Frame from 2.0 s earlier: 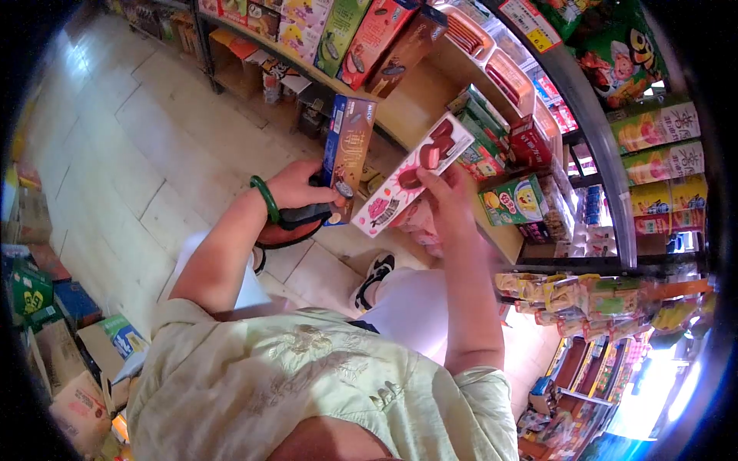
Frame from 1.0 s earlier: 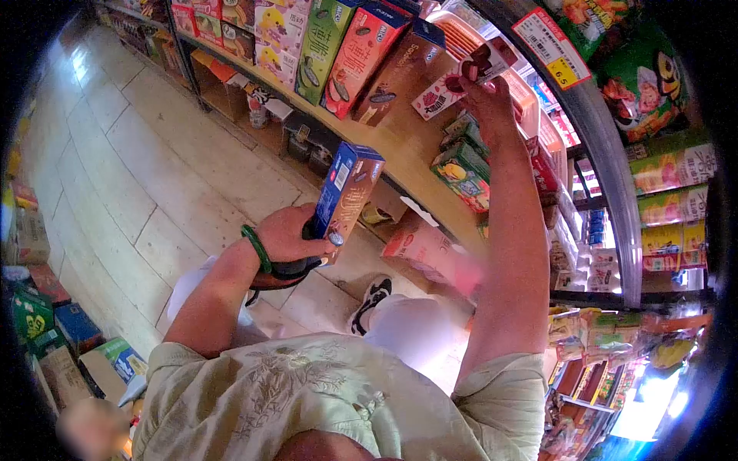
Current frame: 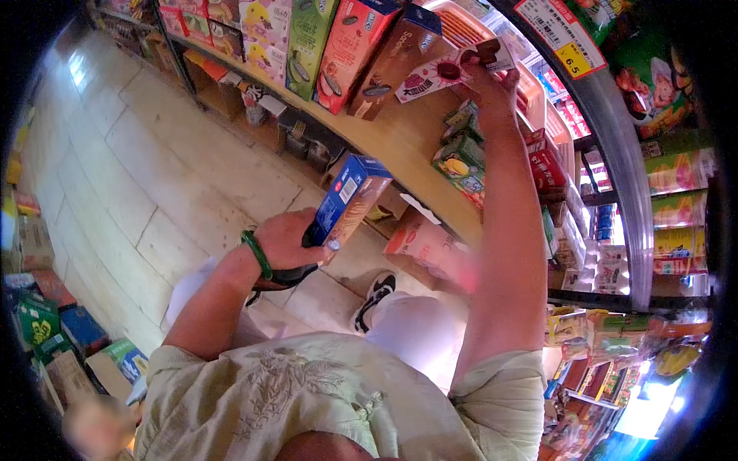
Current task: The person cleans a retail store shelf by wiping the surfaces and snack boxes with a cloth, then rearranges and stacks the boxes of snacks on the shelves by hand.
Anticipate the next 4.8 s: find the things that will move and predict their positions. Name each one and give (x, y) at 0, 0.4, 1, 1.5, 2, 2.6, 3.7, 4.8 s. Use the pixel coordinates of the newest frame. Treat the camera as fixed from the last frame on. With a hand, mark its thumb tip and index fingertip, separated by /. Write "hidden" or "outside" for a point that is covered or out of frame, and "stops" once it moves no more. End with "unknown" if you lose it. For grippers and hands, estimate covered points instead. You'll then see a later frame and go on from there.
white and pink cookie box: (454, 71) (467, 86) (467, 74) (469, 79) (453, 66) (453, 65) (444, 65) (444, 65)
blue and gold Oreo box: (348, 205) (350, 207) (352, 207) (355, 212) (356, 212) (356, 214) (365, 225) (424, 148)
left hand: (328, 256)/(317, 222) (326, 256)/(317, 225) (329, 254)/(320, 225) (329, 257)/(320, 229) (332, 258)/(321, 227) (331, 257)/(320, 226) (335, 272)/(351, 242) (326, 236)/(326, 216)
right hand: (464, 61)/(497, 54) (482, 83)/(523, 61) (477, 73)/(502, 69) (482, 86)/(504, 79) (475, 60)/(483, 33) (459, 51)/(488, 37) (368, 246)/(368, 222) (414, 171)/(433, 149)

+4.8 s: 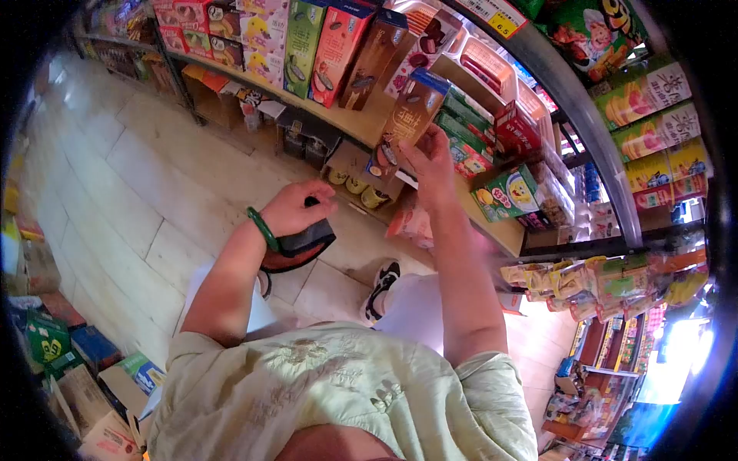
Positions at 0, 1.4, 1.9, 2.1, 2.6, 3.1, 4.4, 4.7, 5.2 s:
blue and gold Oreo box: (407, 123) (422, 83) (427, 82) (427, 80) (427, 78) (416, 82) (411, 77) stops
brown Oreo box with blue top: (372, 61) (372, 61) (372, 61) (372, 61) (372, 61) (372, 61) (429, 104) (437, 101) (426, 97)
left hand: (332, 209)/(329, 194) (336, 215)/(327, 201) (332, 217)/(325, 200) (332, 219)/(326, 201) (332, 222)/(324, 205) (330, 227)/(321, 208) (327, 228)/(319, 210) (328, 228)/(319, 212) (319, 229)/(317, 217)
right hand: (401, 142)/(415, 124) (413, 97)/(430, 82) (417, 91)/(439, 78) (421, 87)/(438, 75) (418, 85)/(435, 74) (425, 82)/(436, 45) (453, 88)/(453, 44) (456, 89)/(460, 49) (447, 85)/(453, 46)

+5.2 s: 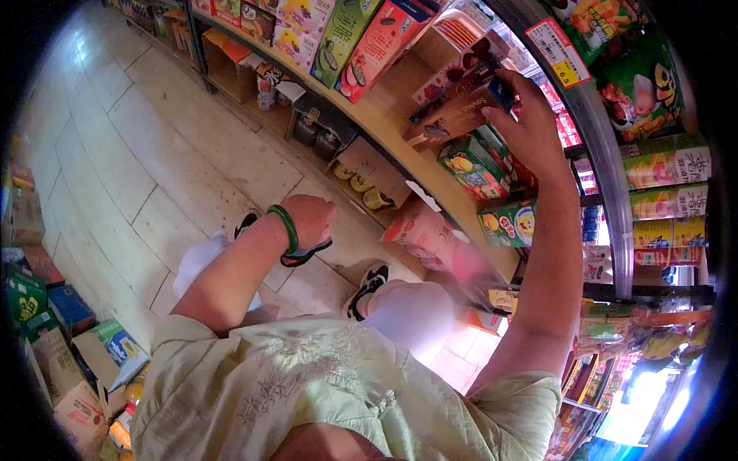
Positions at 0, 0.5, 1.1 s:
brown Oreo box with blue top: (459, 115) (460, 115) (445, 123)
right hand: (488, 111)/(503, 73) (482, 103)/(504, 55) (467, 70)/(481, 54)

